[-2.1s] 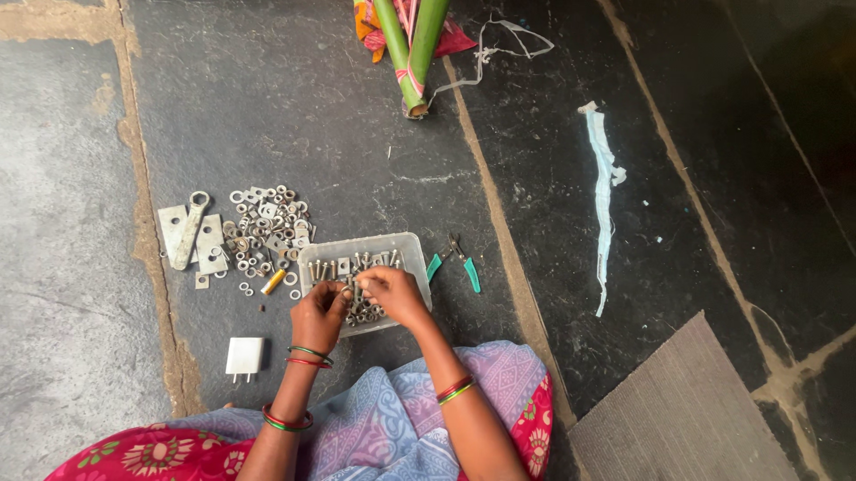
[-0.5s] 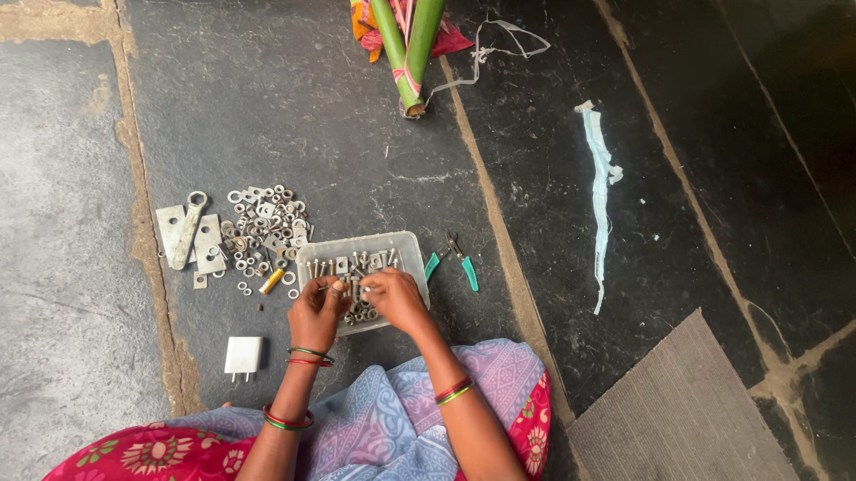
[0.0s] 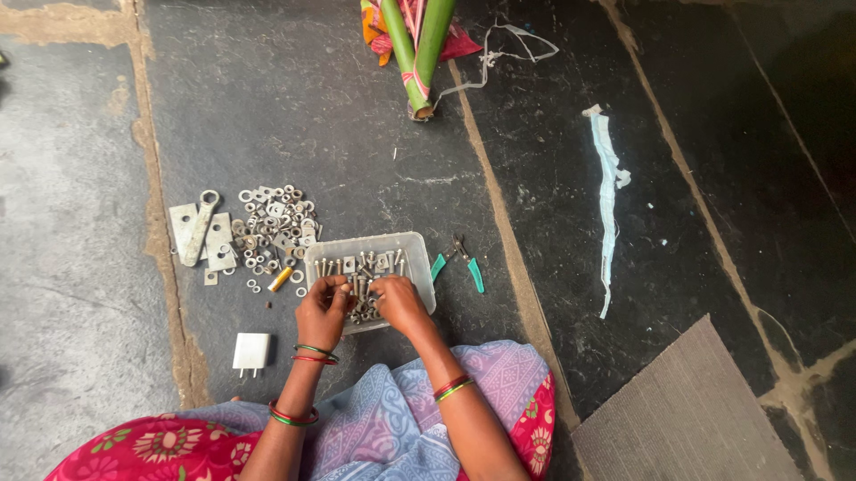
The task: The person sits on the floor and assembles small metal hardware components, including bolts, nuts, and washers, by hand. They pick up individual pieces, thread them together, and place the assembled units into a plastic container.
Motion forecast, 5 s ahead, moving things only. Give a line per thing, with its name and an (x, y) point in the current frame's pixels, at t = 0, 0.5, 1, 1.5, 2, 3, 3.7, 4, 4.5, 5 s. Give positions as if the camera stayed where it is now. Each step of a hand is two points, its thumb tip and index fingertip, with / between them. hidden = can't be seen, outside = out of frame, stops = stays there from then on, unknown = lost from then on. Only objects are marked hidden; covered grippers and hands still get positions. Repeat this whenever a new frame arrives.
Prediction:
left hand: (344, 287)/(345, 281) (270, 243)/(268, 237) (245, 257)/(220, 242) (252, 254)/(223, 240) (244, 259)/(249, 248) (325, 287)/(321, 299) (334, 287)/(330, 279) (338, 294)/(337, 282) (342, 303)/(342, 292) (351, 308)/(343, 306)
right hand: (379, 300)/(371, 289) (365, 294)/(358, 283) (365, 294)/(357, 288) (365, 295)/(358, 287) (362, 295)/(354, 289) (372, 283)/(359, 275) (399, 277)/(397, 271) (386, 298)/(381, 294) (378, 298)/(375, 294) (365, 301)/(362, 296)

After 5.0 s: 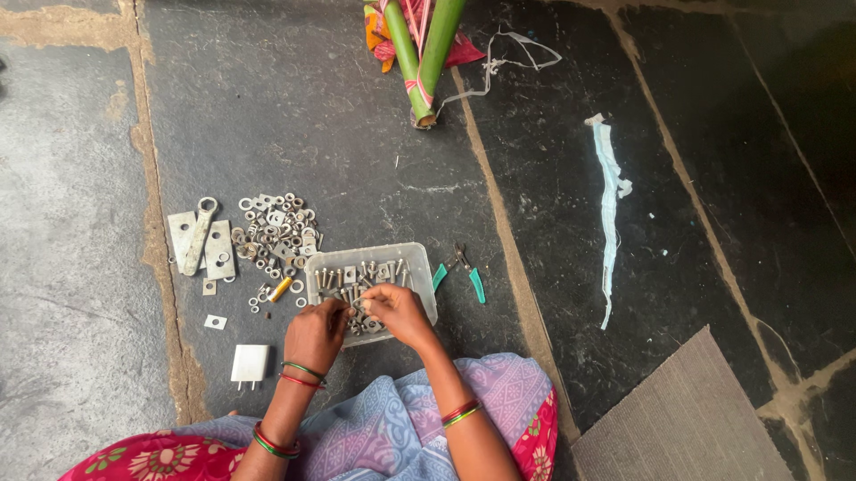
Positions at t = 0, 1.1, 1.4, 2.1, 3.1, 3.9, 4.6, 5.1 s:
left hand: (350, 312)/(342, 310) (349, 309)/(346, 306) (346, 305)/(347, 298) (230, 298)/(223, 292) (246, 309)/(240, 292) (263, 294)/(257, 284) stops
right hand: (364, 304)/(361, 300) (366, 304)/(367, 298) (377, 300)/(374, 285) (397, 310)/(374, 289) (393, 306)/(378, 300) (402, 291)/(417, 301) stops

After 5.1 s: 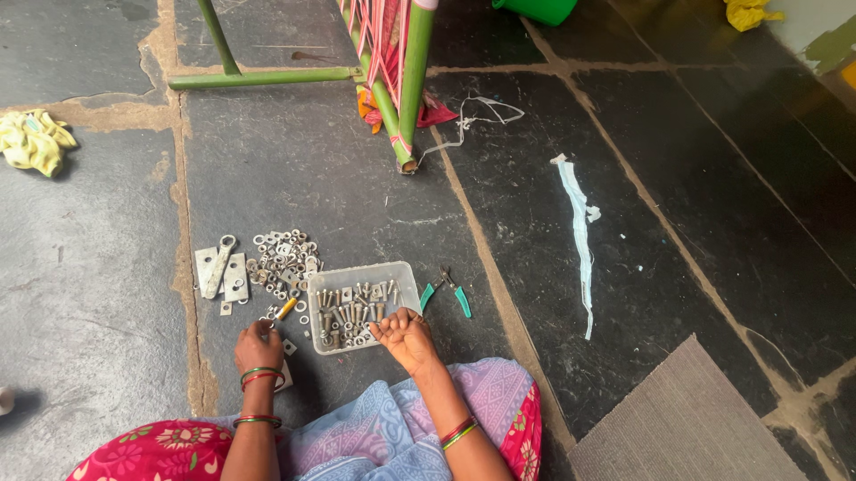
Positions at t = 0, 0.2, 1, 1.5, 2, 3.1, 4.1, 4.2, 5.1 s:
yellow cylindrical battery: (286, 309) (286, 309) (286, 309) (288, 299) (369, 310) hidden (389, 313) stops
left hand: (271, 329)/(268, 323) (270, 331)/(266, 323) (290, 318)/(281, 305) (284, 313)/(272, 296) (364, 327)/(361, 312) (318, 320)/(317, 312) (256, 325)/(250, 319) (246, 330)/(242, 321) (283, 319)/(276, 316)
right hand: (392, 317)/(405, 326) (391, 320)/(404, 327) (356, 335)/(349, 332) (359, 336)/(352, 329) (379, 310)/(378, 300) (392, 307)/(394, 301) (360, 327)/(352, 320) stops

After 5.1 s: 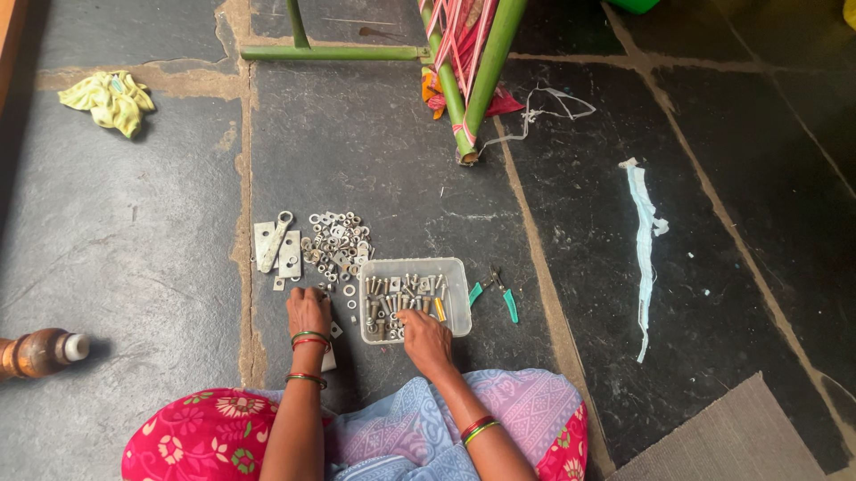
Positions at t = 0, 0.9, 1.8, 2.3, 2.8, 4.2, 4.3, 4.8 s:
left hand: (326, 300)/(320, 296) (325, 292)/(323, 287) (368, 301)/(369, 294) (364, 299)/(363, 293) (365, 298)/(364, 294) (384, 307)/(383, 303) stops
right hand: (409, 322)/(400, 314) (410, 321)/(402, 314) (426, 304)/(424, 299) (386, 312)/(383, 308) (381, 317)/(381, 314) (425, 318)/(419, 316) stops

